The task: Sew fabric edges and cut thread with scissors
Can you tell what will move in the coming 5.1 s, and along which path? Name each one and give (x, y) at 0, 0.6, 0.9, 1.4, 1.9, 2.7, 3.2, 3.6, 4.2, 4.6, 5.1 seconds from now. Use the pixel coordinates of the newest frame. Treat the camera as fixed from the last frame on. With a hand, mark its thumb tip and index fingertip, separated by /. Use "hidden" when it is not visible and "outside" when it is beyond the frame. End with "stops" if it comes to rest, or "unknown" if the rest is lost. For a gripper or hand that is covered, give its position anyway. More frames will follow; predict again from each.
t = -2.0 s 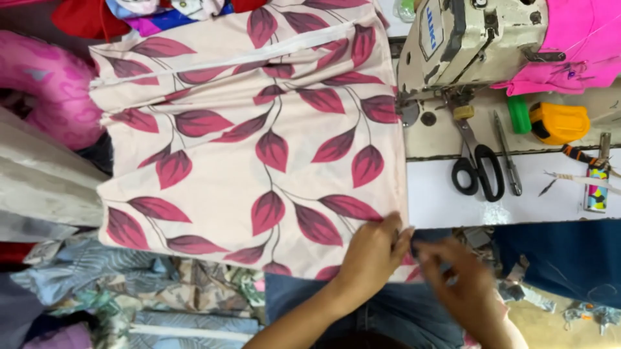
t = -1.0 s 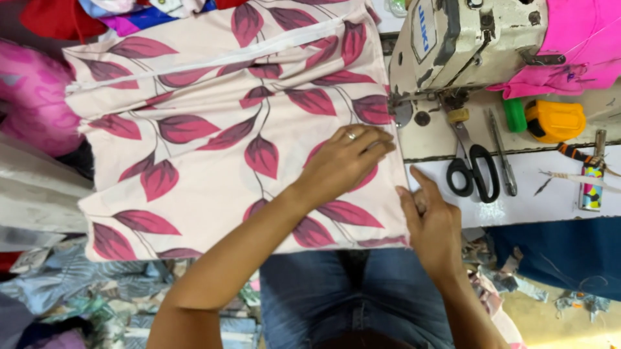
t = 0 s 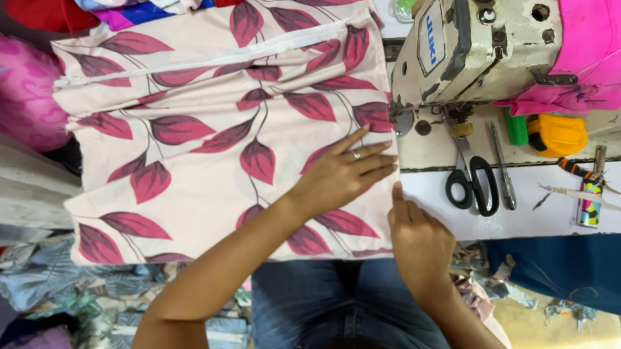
pale pink fabric with magenta leaf print: (246, 153) (248, 155) (249, 159) (244, 176) (233, 194) (241, 183) (241, 165) (230, 158) (251, 163) stops
left hand: (379, 169)/(395, 167) (386, 165)/(395, 162) (389, 160)/(395, 159) (392, 168)/(390, 168) (278, 225)/(267, 184) (356, 240)/(366, 223) (451, 292)/(431, 275) (412, 289)/(409, 280) (419, 297)/(415, 297) (420, 293)/(419, 295) (422, 293)/(451, 296)
right hand: (399, 202)/(397, 183) (402, 196)/(400, 177) (406, 194)/(403, 174) (409, 190)/(402, 171) (416, 251)/(419, 227) (424, 291)/(422, 277) (426, 301)/(432, 304) (420, 305)/(426, 305) (421, 325)/(425, 319) (420, 314)/(435, 294) (424, 311)/(426, 314)

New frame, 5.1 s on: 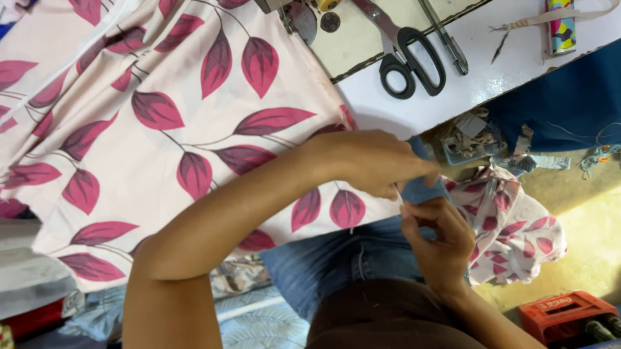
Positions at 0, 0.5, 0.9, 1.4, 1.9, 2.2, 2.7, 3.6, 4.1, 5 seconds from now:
pale pink fabric with magenta leaf print: (171, 134) (172, 134) (169, 133) (166, 131) (164, 130) (150, 134) (165, 124) (171, 121) (167, 119) (165, 119)
left hand: (396, 194)/(427, 185) (398, 207)/(430, 176) (392, 202)/(423, 180) (388, 207)/(414, 186) (382, 196)/(421, 148) (250, 136)/(200, 95) (360, 168)/(354, 176) (359, 129)/(355, 139) (347, 92)/(342, 108) (340, 79)/(328, 81)
right hand: (406, 209)/(408, 212) (406, 209)/(401, 212) (401, 210)/(393, 212) (403, 216)/(399, 205) (389, 204)/(390, 211) (374, 215)/(369, 217) (369, 207)/(369, 207) stops

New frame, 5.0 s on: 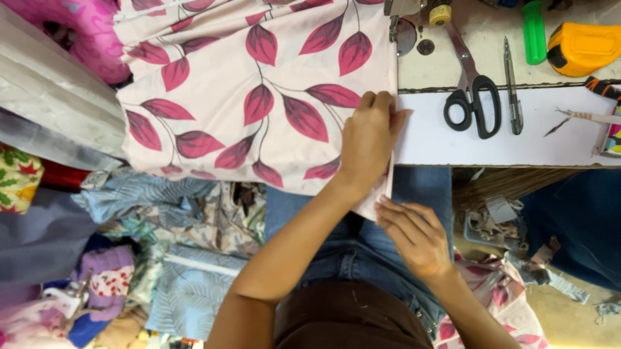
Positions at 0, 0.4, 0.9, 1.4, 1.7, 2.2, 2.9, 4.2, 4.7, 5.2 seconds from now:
pale pink fabric with magenta leaf print: (256, 76) (256, 75) (255, 75) (253, 71) (257, 71) (259, 79) (270, 85) (262, 83) (263, 88) (275, 84)
left hand: (402, 114)/(391, 111) (393, 107)/(389, 109) (398, 107)/(382, 95) (390, 129)/(385, 97) (392, 128)/(391, 118) (401, 157)/(395, 153) (404, 210)/(402, 199) (402, 212)/(396, 208) (399, 217)/(392, 213) (396, 193)/(394, 191)
right hand: (378, 223)/(376, 224) (377, 221)/(378, 221) (384, 215)/(386, 219) (383, 211)/(380, 209) (383, 212)/(383, 211) (388, 221)/(385, 219) (406, 226)/(398, 227) outside/(576, 30) (601, 119)/(604, 127) (414, 250)/(407, 252)

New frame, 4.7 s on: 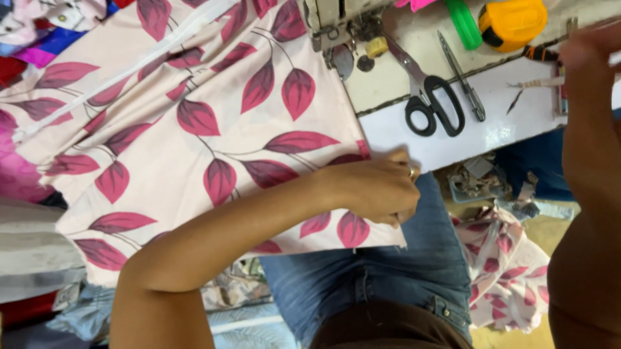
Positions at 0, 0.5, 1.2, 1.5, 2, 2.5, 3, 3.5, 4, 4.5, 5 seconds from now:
pale pink fabric with magenta leaf print: (205, 145) (216, 142) (231, 141) (237, 141) (239, 141) (235, 144) (228, 150) (205, 159) (200, 157) (190, 162) (179, 174)
left hand: (395, 221)/(388, 221) (384, 200)/(382, 202) (389, 205)/(397, 199) (395, 210)/(398, 197) (405, 215)/(395, 203) (415, 214)/(407, 219) (409, 225)/(419, 239) (390, 240)/(398, 243) (382, 233)/(393, 235) (378, 229)/(389, 229) (284, 174)/(274, 150)
right hand: (561, 75)/(566, 81) (422, 249)/(416, 252) (427, 248)/(423, 254) (427, 244)/(423, 249) (418, 237)/(422, 242) (422, 245)/(425, 249) (422, 248)/(429, 255) (409, 243)/(415, 245) (400, 249)/(409, 231) (383, 223)/(380, 229) (381, 248)/(370, 249)

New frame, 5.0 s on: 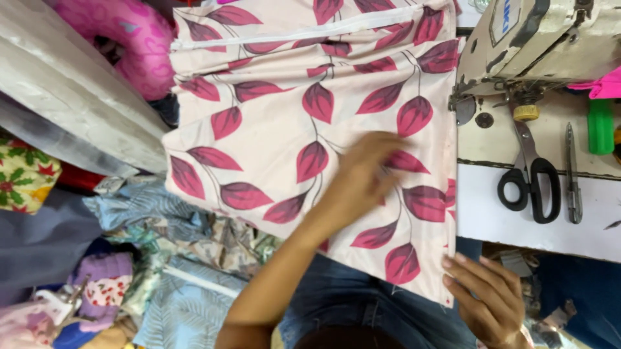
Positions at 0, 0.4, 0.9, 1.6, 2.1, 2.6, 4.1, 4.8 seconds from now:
pale pink fabric with magenta leaf print: (310, 131) (316, 120) (325, 114) (330, 115) (331, 116) (323, 119) (298, 124) (299, 118)
left hand: (398, 175)/(403, 151) (277, 148)/(255, 114) (429, 214)/(436, 202) (478, 169)/(470, 173) (481, 164)/(472, 153) (458, 233)/(451, 224) (429, 261)/(428, 256) (426, 259)/(427, 256)
right hand: (456, 284)/(443, 280) (453, 273)/(442, 275) (456, 273)/(443, 269) (475, 268)/(460, 270) (470, 272)/(459, 272) (467, 278)/(451, 270) (438, 186)/(432, 184) (444, 164)/(433, 178)

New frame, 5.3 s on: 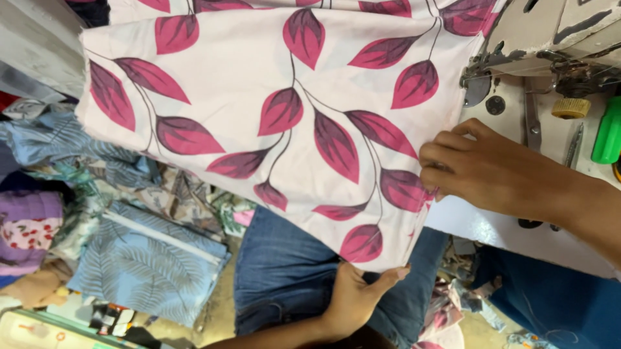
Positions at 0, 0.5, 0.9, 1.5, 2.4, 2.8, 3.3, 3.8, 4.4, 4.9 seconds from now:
right hand: (441, 185)/(439, 189) (456, 165)/(433, 182) (443, 165)/(449, 181) (474, 155)/(441, 183) (453, 178)/(428, 186) (438, 194)/(433, 204) (447, 184)/(426, 207) (426, 210)/(432, 201) (424, 225)/(424, 219) (425, 211)/(432, 219)

